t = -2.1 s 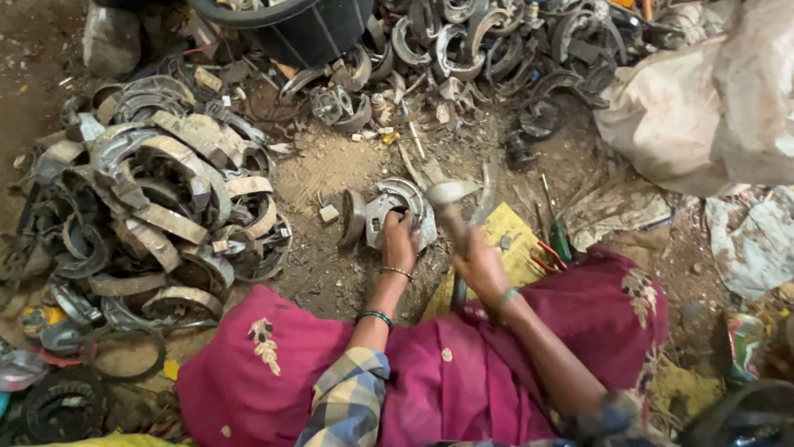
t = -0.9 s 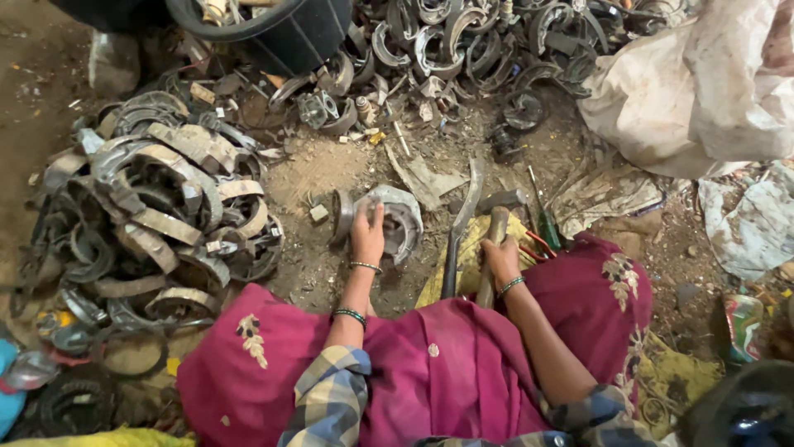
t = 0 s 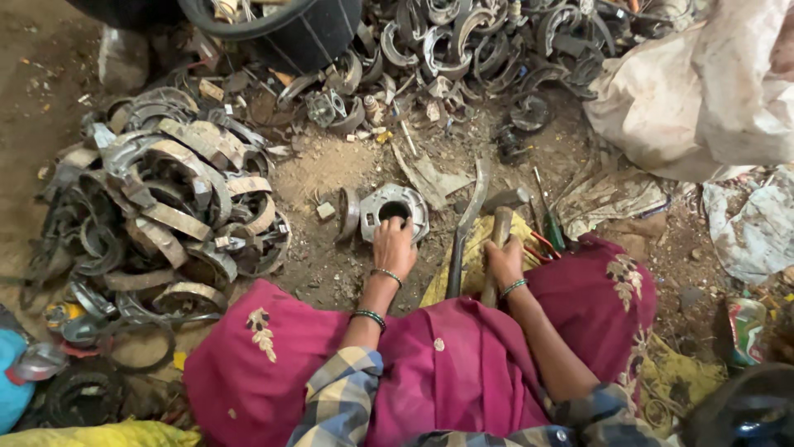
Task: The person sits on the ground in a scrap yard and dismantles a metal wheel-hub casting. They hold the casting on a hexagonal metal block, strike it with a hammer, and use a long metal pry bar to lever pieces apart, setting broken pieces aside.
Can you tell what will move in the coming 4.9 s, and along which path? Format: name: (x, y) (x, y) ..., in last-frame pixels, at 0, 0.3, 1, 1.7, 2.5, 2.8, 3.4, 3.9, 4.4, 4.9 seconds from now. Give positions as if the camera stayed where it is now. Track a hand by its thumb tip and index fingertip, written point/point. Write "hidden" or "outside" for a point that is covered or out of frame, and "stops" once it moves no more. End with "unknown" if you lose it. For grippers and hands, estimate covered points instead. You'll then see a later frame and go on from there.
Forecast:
wooden-handled hammer: (501, 230) (495, 216) (461, 216) (464, 223) (471, 208) (612, 146) (525, 192) (462, 221) (641, 178) (489, 203)
left hand: (414, 246)/(411, 219) (412, 241)/(408, 220) (411, 218)/(404, 221) (405, 229)/(407, 220) (406, 227)/(410, 222) (412, 245)/(410, 226) (411, 245)/(408, 224) (405, 231)/(410, 220) (408, 238)/(409, 222) (415, 239)/(411, 219)
right hand: (484, 238)/(492, 236) (480, 233)/(497, 216) (456, 244)/(472, 219) (459, 251)/(474, 228) (462, 235)/(477, 225) (538, 171)/(574, 150) (499, 216)/(521, 191) (453, 255)/(470, 242) (564, 193)/(602, 176) (481, 230)/(500, 203)

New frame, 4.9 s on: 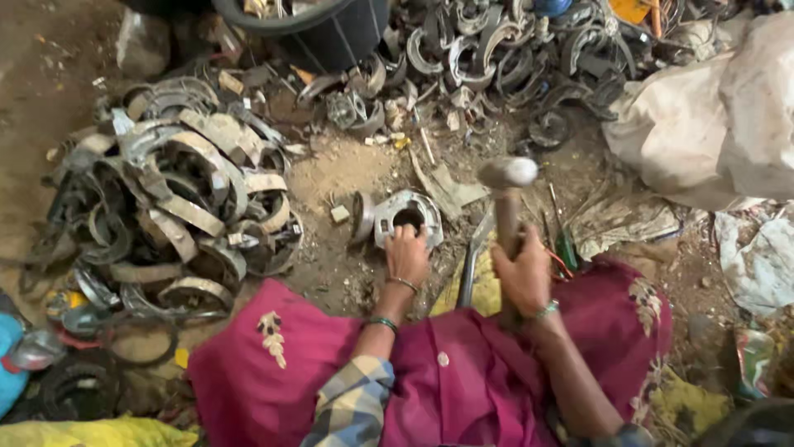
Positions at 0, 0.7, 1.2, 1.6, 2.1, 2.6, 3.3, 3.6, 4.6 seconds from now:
wooden-handled hammer: (507, 217) (474, 249) (619, 216) (493, 235) (549, 223) (579, 216) (528, 232) (718, 226) (469, 243)
right hand: (498, 244)/(518, 219) (473, 276)/(484, 260) (549, 233)/(575, 224) (485, 258)/(500, 244) (515, 244)/(534, 233) (544, 235)/(566, 219) (513, 260)/(528, 241) (627, 223)/(649, 211) (473, 279)/(486, 259)

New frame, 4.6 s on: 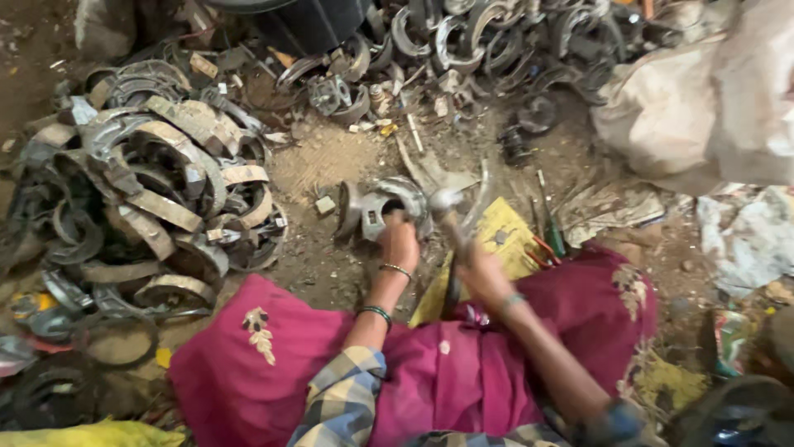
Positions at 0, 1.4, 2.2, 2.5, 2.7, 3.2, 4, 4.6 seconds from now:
wooden-handled hammer: (457, 230) (673, 196) (663, 194) (458, 226) (482, 233) (534, 228) (534, 228) (521, 239)
curved grey metal casting: (401, 195) (399, 198) (400, 196) (378, 197) (383, 196) (379, 199) (407, 215) (400, 214)
left hand: (407, 227)/(406, 226) (411, 239)/(410, 223) (414, 235)/(411, 215) (395, 219)/(393, 215) (400, 227)/(398, 212) (383, 200)/(373, 193) (378, 200)/(389, 208) (420, 216)/(405, 196)
right hand: (461, 266)/(474, 246) (576, 209)/(605, 194) (572, 207)/(603, 192) (454, 258)/(469, 243) (473, 250)/(480, 243) (519, 214)/(514, 219) (507, 223)/(513, 222) (521, 219)/(521, 221)

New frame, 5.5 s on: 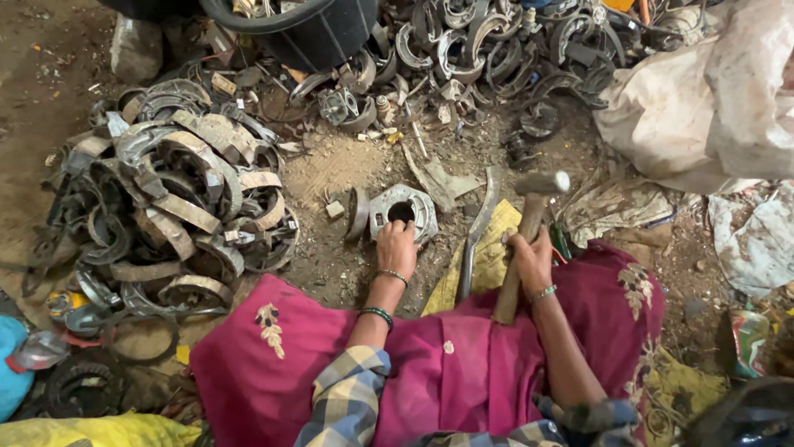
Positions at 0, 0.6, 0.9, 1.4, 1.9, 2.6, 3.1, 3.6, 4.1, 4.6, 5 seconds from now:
wooden-handled hammer: (530, 223) (467, 238) (543, 208) (469, 231) (458, 228) (461, 228) (513, 215) (523, 219) (528, 230) (539, 228) (539, 232)
left hand: (419, 245)/(412, 223) (411, 234)/(416, 223) (419, 248)/(415, 228) (415, 245)/(414, 225) (414, 235)/(415, 234) (410, 242)/(415, 226) (415, 248)/(412, 229) (407, 252)/(403, 228) (396, 249)/(394, 216) (396, 250)/(392, 214) (394, 252)/(387, 229)
right hand: (512, 229)/(522, 221) (455, 245)/(471, 233) (526, 225)/(545, 206) (458, 250)/(473, 237) (452, 248)/(468, 235) (455, 254)/(465, 244) (489, 227)/(510, 211) (505, 220)/(510, 220) (504, 215)/(512, 223) (500, 227)/(515, 211) (473, 241)/(472, 235)

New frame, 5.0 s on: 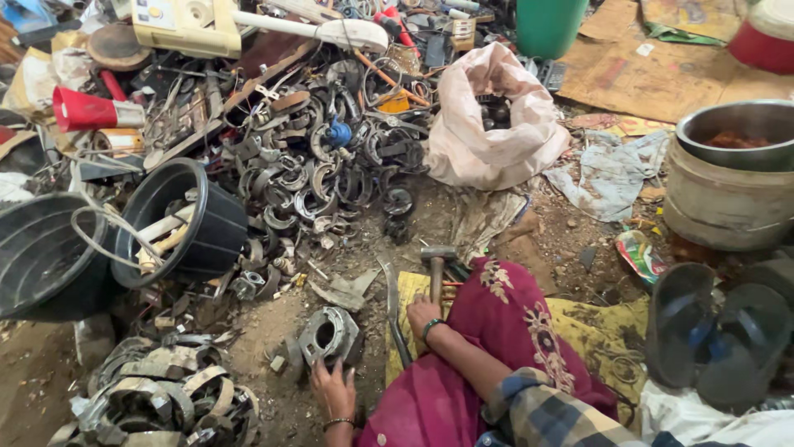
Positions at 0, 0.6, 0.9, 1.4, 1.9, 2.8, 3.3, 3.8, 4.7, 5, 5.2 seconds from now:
long curved metal pry bar: (393, 313) (394, 314) (395, 314) (391, 308) (395, 309) (348, 309) (343, 296) (362, 312) (367, 233) (422, 230) (375, 300)
curved grey metal casting: (330, 330) (331, 329) (331, 331) (335, 334) (340, 337) (348, 333) (348, 330) (342, 328) (352, 327) stops
left hand: (354, 363)/(338, 349) (357, 363)/(330, 342) (354, 360)/(327, 343) (353, 359)/(334, 347) (359, 361)/(344, 348) (356, 340)/(337, 333) (353, 342)/(338, 329) (352, 340)/(337, 330) (352, 346)/(343, 332) (356, 347)/(346, 333) (350, 346)/(343, 333)
right hand: (411, 312)/(409, 308) (394, 347)/(405, 337) (395, 354)/(410, 343) (398, 330)/(401, 336) (404, 338)/(409, 343) (413, 357)/(411, 338) (400, 337)/(402, 323) (421, 340)/(421, 327) (414, 294)/(421, 289) (405, 276)/(404, 282) (421, 332)/(425, 328)

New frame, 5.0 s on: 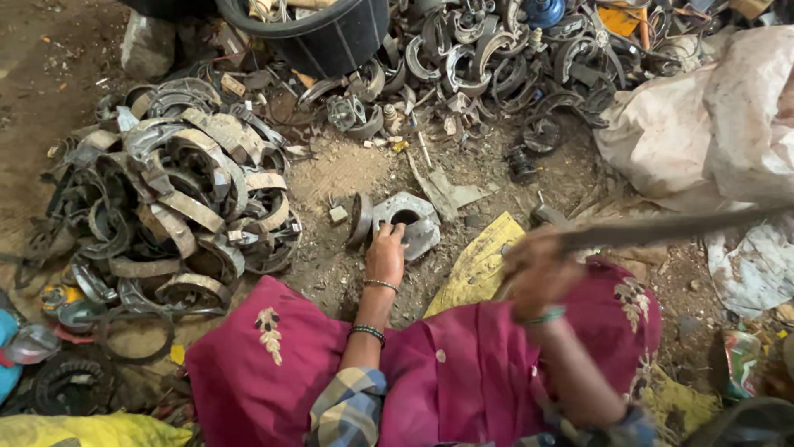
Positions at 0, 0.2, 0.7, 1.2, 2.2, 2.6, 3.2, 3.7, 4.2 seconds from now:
long curved metal pry bar: (664, 227) (463, 223) (589, 190) (698, 207) (461, 225) (695, 208) (700, 192) (492, 191) (439, 224)
right hand: (536, 233)/(527, 237) (468, 274)/(473, 273) (498, 247)/(500, 245) (612, 228)/(591, 231) (469, 278)/(478, 271) (602, 227)/(591, 223) (614, 214)/(600, 217) (487, 260)/(498, 258) (461, 279)/(470, 273)

